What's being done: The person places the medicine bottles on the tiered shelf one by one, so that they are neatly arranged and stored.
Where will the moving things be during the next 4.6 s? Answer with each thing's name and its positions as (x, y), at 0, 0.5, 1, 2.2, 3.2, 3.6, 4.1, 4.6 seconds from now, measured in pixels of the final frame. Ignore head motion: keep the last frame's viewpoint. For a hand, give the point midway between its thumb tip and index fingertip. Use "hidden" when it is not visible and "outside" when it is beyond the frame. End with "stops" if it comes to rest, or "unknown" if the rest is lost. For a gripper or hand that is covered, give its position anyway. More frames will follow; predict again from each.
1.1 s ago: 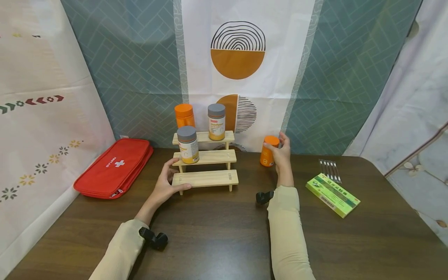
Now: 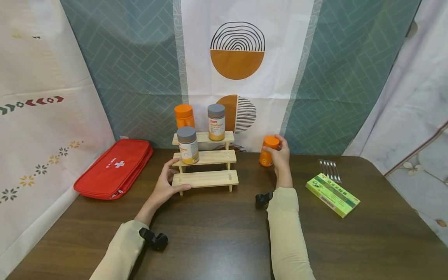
orange medicine bottle: (268, 152) (268, 145) (264, 138) (242, 136) (224, 140) (219, 143) stops
right hand: (269, 141) (269, 134) (266, 127) (240, 123) (222, 128) (216, 131) stops

